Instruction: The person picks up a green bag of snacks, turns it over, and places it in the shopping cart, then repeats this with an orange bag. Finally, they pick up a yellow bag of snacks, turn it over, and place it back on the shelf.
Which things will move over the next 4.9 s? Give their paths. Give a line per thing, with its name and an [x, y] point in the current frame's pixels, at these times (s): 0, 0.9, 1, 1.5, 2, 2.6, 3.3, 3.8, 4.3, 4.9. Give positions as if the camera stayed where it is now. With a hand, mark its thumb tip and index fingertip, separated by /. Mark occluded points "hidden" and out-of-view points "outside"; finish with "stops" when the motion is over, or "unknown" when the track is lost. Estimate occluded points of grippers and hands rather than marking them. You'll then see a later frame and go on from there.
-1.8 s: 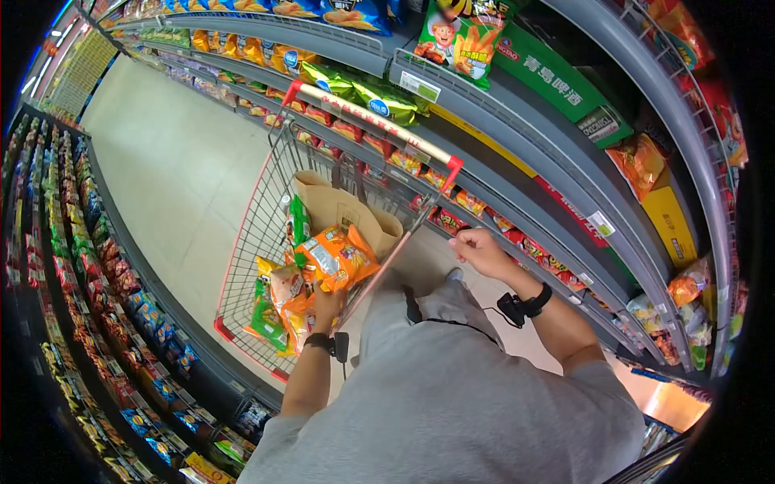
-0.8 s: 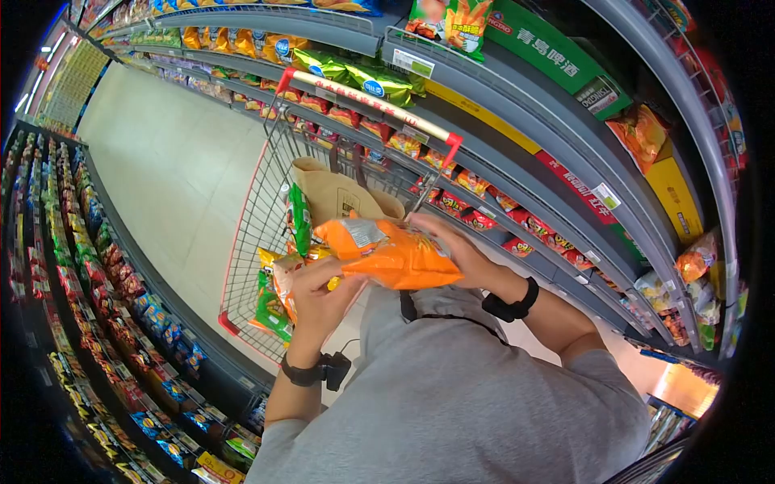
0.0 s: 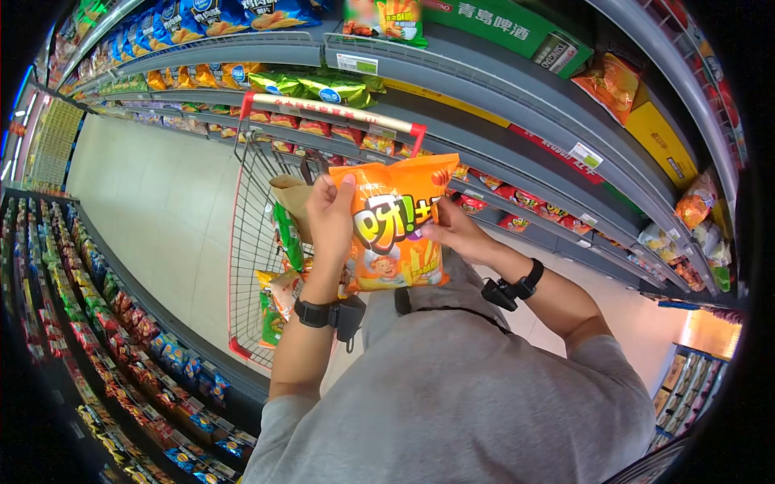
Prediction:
orange potato stick snack bag: [395, 224] [416, 222] [416, 221] [419, 219] [414, 217] [412, 219] [377, 201] [405, 213] [408, 226] [426, 200]
left hand: [348, 176]/[349, 187] [400, 227]/[392, 210] [399, 228]/[391, 211] [394, 220]/[388, 203] [397, 214]/[388, 196] [390, 212]/[384, 196] [382, 216]/[370, 194] [387, 223]/[381, 199] [383, 203]/[388, 198] [391, 212]/[374, 186]
right hand: [420, 230]/[415, 194] [427, 208]/[421, 193] [428, 206]/[422, 195] [434, 202]/[424, 196] [432, 212]/[418, 205] [432, 207]/[418, 200] [425, 234]/[421, 193] [426, 216]/[424, 198] [427, 208]/[415, 205] [432, 202]/[435, 185]

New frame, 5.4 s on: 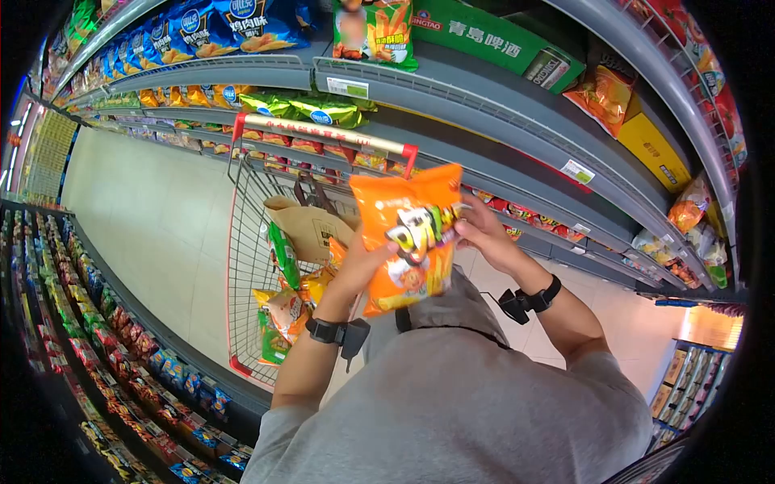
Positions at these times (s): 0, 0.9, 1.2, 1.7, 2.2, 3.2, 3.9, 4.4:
orange potato stick snack bag: [407, 237] [425, 129] [396, 121] stops
white and orange chip bag: [285, 309] [285, 309] [285, 309] [285, 309] [285, 309] [273, 317] [284, 313] [244, 308]
left hand: [397, 245]/[388, 214] [401, 126]/[396, 107] [364, 120]/[353, 104] [616, 354]/[604, 146] outside/[665, 432] [272, 317]/[261, 314] [270, 305]/[276, 313] [212, 319]/[221, 319]
right hand: [454, 228]/[453, 203] [441, 151]/[444, 134] [422, 138]/[422, 124] [414, 142]/[412, 135] [434, 165]/[435, 144] [382, 265]/[377, 263] [428, 278]/[424, 274] [415, 279]/[412, 274]

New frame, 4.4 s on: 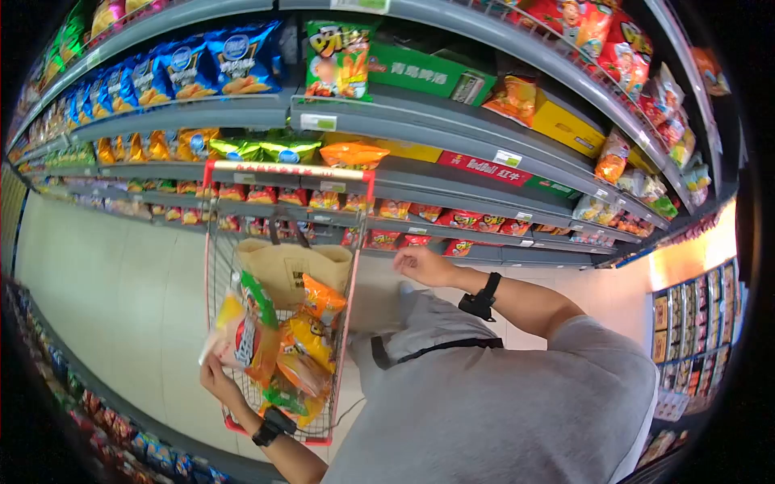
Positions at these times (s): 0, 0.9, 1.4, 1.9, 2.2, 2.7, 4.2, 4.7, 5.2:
white and orange chip bag: [242, 339] [492, 198] [518, 192] [486, 204] [463, 205] [465, 173] [464, 191] [484, 184] [549, 133]
left hand: [210, 354]/[219, 355] [515, 210]/[484, 182] [528, 197]/[512, 170] [491, 204]/[476, 179] [467, 203]/[453, 181] [465, 202]/[448, 165] [465, 185]/[448, 174] [478, 192]/[462, 169] [558, 173]/[541, 132]
right hand: [403, 268]/[399, 266] [516, 186]/[503, 175] [544, 174]/[529, 170] [515, 181]/[503, 177] [502, 203]/[484, 190] [477, 196]/[483, 167] [493, 186]/[473, 188] [508, 190]/[496, 184] [567, 194]/[576, 156]

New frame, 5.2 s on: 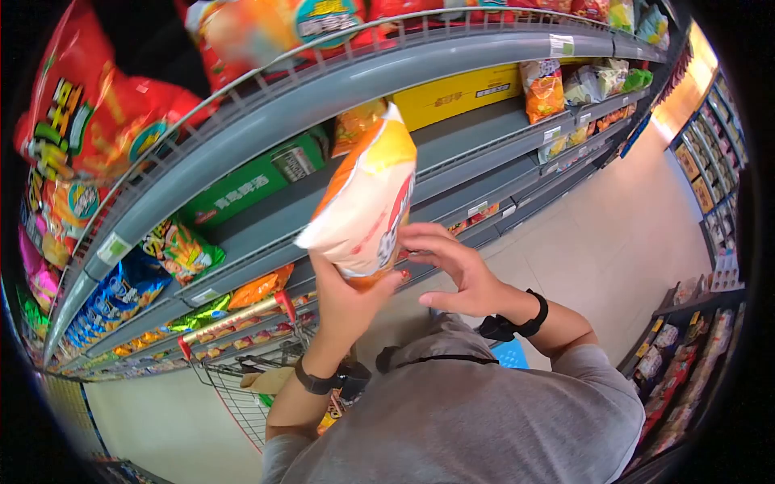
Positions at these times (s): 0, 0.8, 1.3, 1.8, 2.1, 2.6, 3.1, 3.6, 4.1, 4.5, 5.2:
white and orange chip bag: [366, 203] [509, 96] [509, 99] stops
white and orange chip bag: [331, 455] [331, 455] [331, 455] [331, 455] [331, 455] [331, 455] [332, 458] [292, 455] [279, 423] [294, 367] [323, 338]
left hand: [397, 272]/[342, 226] [506, 105]/[488, 83] [501, 96]/[479, 80] [414, 229]/[413, 220] [359, 363]/[355, 354] [336, 429]/[331, 426] [342, 465]/[334, 468] [299, 474]/[295, 469] [242, 440]/[232, 433] [295, 387]/[272, 371] [309, 356]/[299, 339]
right hand: [421, 300]/[410, 232] [534, 105]/[536, 84] [525, 118]/[531, 90] [448, 213]/[441, 207] [379, 310]/[371, 309] [329, 419]/[325, 418] [317, 440]/[316, 440] [305, 439]/[285, 430] [290, 425]/[270, 405] [296, 375]/[288, 345] [323, 341]/[322, 320]

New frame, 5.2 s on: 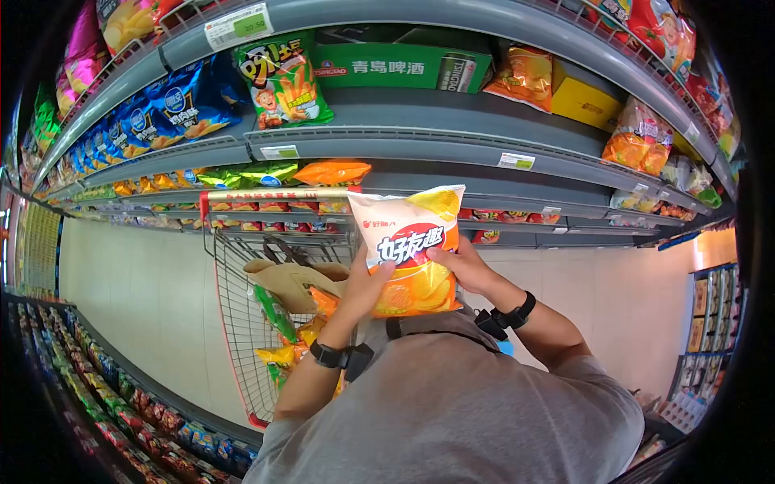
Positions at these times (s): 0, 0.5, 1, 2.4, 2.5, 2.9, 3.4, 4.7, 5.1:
white and orange chip bag: [409, 250] [389, 254] [385, 259] [396, 282] [397, 278] [390, 263] stops
left hand: [392, 263]/[382, 240] [371, 261]/[363, 244] [365, 259]/[363, 244] [381, 307]/[382, 267] [380, 304]/[376, 259] [383, 280]/[370, 251] [368, 265]/[365, 249] stops
right hand: [427, 251]/[422, 231] [406, 263]/[402, 239] [402, 271]/[399, 245] [415, 263]/[410, 236] [414, 253]/[413, 231] [415, 242]/[414, 220] [406, 257]/[401, 244] stops

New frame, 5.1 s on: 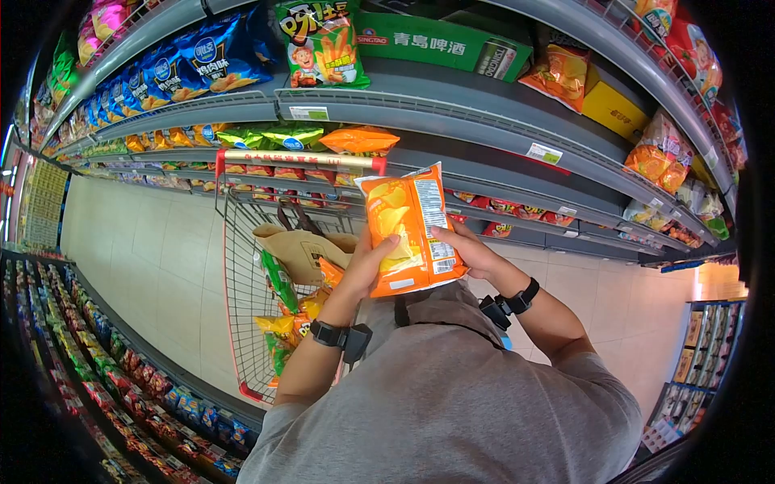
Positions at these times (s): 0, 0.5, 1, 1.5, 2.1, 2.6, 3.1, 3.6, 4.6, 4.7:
white and orange chip bag: [409, 232] [436, 214] [549, 152] [616, 145] [662, 181] [647, 138] [644, 138] [627, 134] [623, 126] [623, 126]
left hand: [397, 238]/[390, 218] [427, 243]/[410, 209] [516, 199]/[510, 168] [616, 201]/[584, 128] [645, 155]/[657, 138] [637, 128]/[626, 100] [640, 121]/[626, 98] [632, 119]/[617, 97] [465, 228]/[467, 219] [437, 258]/[437, 248]
right hand: [432, 231]/[426, 219] [466, 254]/[461, 205] [552, 200]/[557, 165] [618, 184]/[622, 147] [668, 196]/[675, 177] [651, 172]/[663, 144] [647, 171]/[662, 144] [639, 175]/[650, 148] [546, 236]/[541, 228] [522, 250]/[513, 243]

